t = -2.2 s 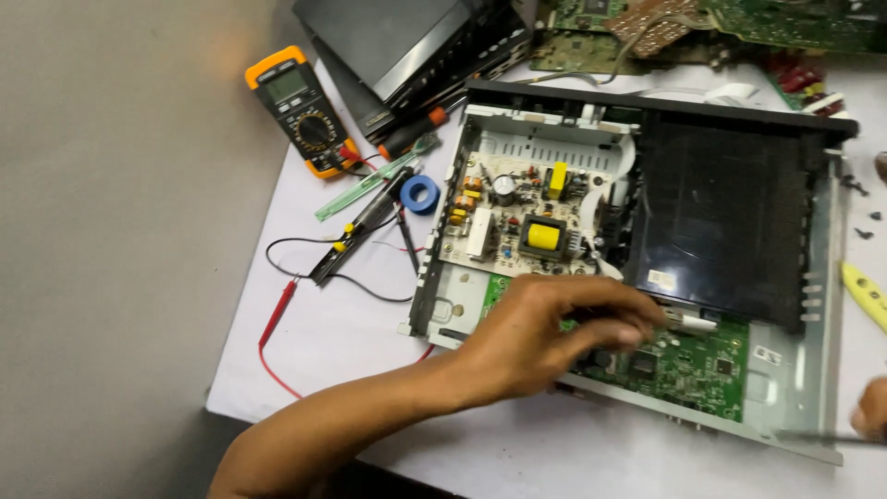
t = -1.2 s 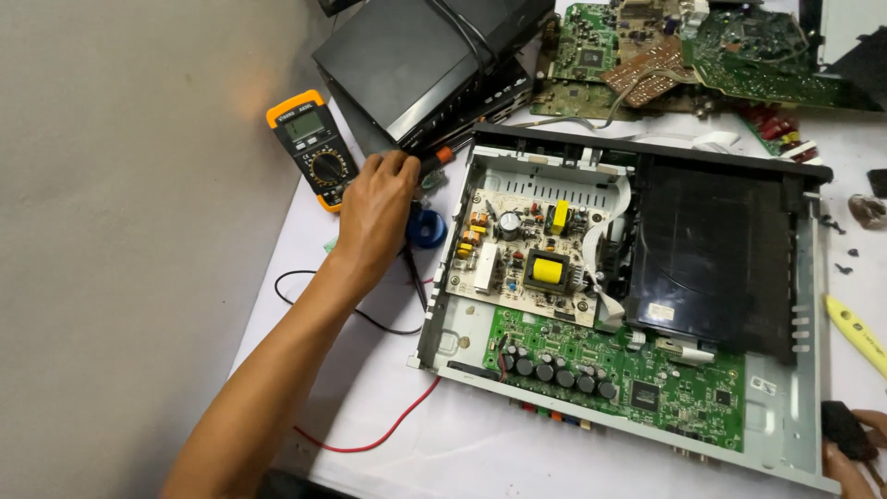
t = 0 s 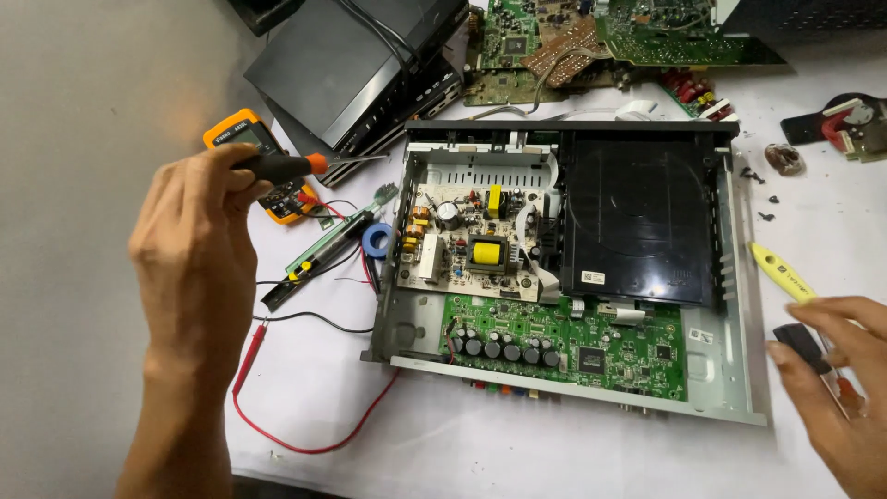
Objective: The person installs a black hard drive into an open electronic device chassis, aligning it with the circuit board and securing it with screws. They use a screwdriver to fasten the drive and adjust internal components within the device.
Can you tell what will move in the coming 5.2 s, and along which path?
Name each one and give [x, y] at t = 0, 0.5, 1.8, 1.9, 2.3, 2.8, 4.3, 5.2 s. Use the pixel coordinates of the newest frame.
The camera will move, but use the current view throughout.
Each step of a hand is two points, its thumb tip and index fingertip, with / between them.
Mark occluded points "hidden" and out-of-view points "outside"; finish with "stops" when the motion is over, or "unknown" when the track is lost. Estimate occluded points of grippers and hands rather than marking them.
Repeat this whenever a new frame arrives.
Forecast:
orange and black screwdriver: [294, 166] [576, 214] [727, 136] [725, 137] [676, 181] [630, 154] [554, 193] [551, 196]
left hand: [247, 169]/[244, 158] [571, 234]/[561, 234] [540, 253]/[539, 212] [539, 256]/[538, 208] [540, 254]/[538, 202] [539, 257]/[543, 202] [506, 320]/[543, 298] [505, 321]/[544, 300]
right hand: [771, 354]/[786, 312] [557, 225]/[586, 215] [619, 174]/[651, 163] [614, 177]/[721, 40] [599, 215]/[778, 25] [583, 200]/[692, 44] [560, 233]/[574, 156] [559, 239]/[566, 166]

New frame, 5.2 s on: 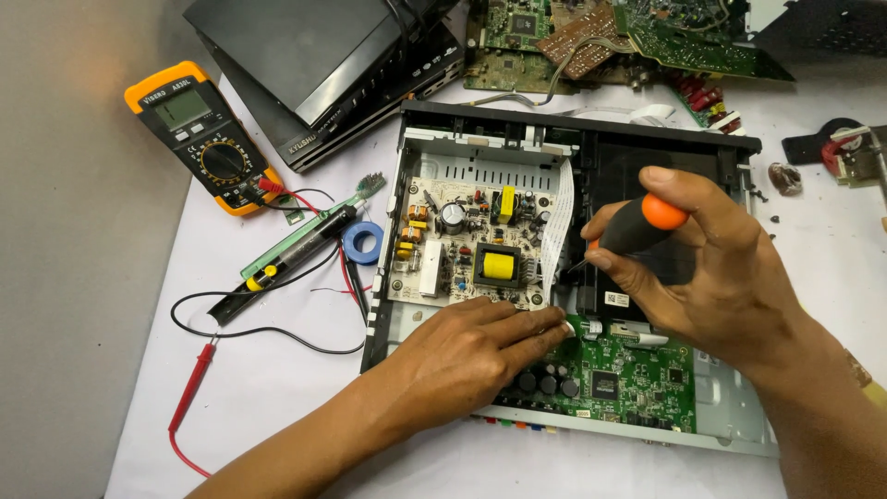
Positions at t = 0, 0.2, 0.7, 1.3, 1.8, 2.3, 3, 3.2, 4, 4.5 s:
orange and black screwdriver: [632, 230] [630, 231] [630, 234] [629, 235] [631, 232] [646, 244] [661, 252] [644, 238] [657, 238] [658, 231]
white ribbon cable: [554, 241] [554, 242] [555, 242] [555, 243] [555, 239] [571, 305] stops
left hand: [518, 349]/[566, 328] [517, 348]/[564, 328] [514, 349]/[564, 329] [519, 349]/[564, 328] [518, 348]/[565, 328] [542, 329]/[578, 303] [607, 264]/[643, 206] [643, 311]/[633, 240] [624, 287]/[625, 224] [633, 288]/[610, 235]
right hand: [600, 267]/[646, 192] [599, 266]/[646, 194] [600, 267]/[643, 198] [599, 268]/[641, 200] [611, 270]/[652, 189] [596, 266]/[656, 210] [682, 280]/[646, 219] [649, 269]/[646, 194] [669, 251]/[662, 192] [710, 238]/[639, 186]

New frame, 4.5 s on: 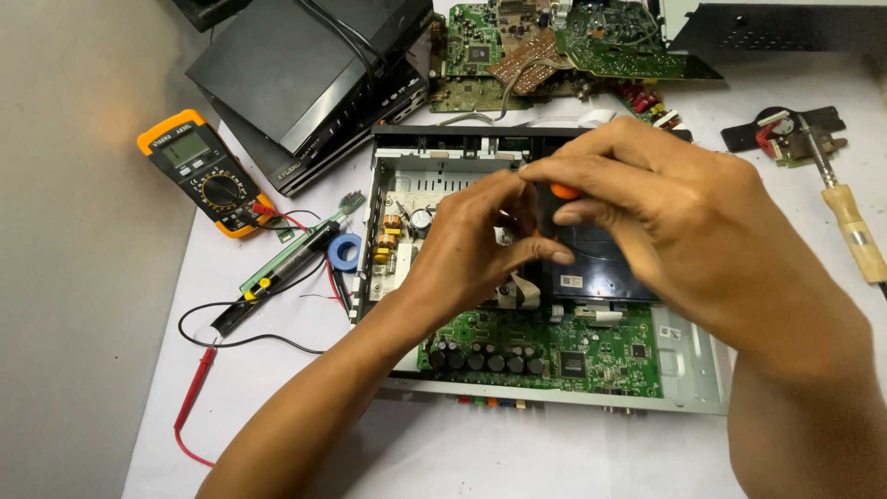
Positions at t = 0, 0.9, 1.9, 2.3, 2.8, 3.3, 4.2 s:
orange and black screwdriver: [557, 201] [571, 198] [563, 214] [573, 218] [576, 211] [576, 202] [568, 224]
left hand: [567, 262]/[542, 218] [579, 266]/[560, 223] [568, 256]/[574, 214] [553, 257]/[565, 242] [574, 268]/[577, 232] [570, 264]/[560, 215] [560, 257]/[558, 254]
right hand: [602, 204]/[532, 165] [518, 225]/[592, 177] [528, 257]/[581, 210] [552, 257]/[567, 208] [543, 250]/[601, 209] [528, 231]/[598, 191] [549, 267]/[573, 219]

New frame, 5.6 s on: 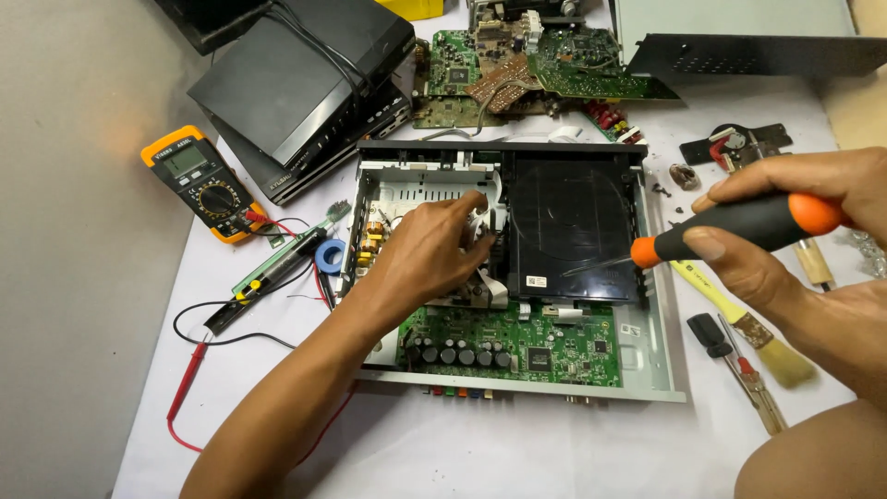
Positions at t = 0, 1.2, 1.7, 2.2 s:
orange and black screwdriver: [714, 231] hidden [689, 270] [663, 283]
white ribbon cable: [488, 256] [499, 241] [492, 241] [492, 241]
left hand: [489, 243]/[484, 210] [505, 234]/[501, 227] [384, 149]/[381, 136] [357, 142]/[356, 143]

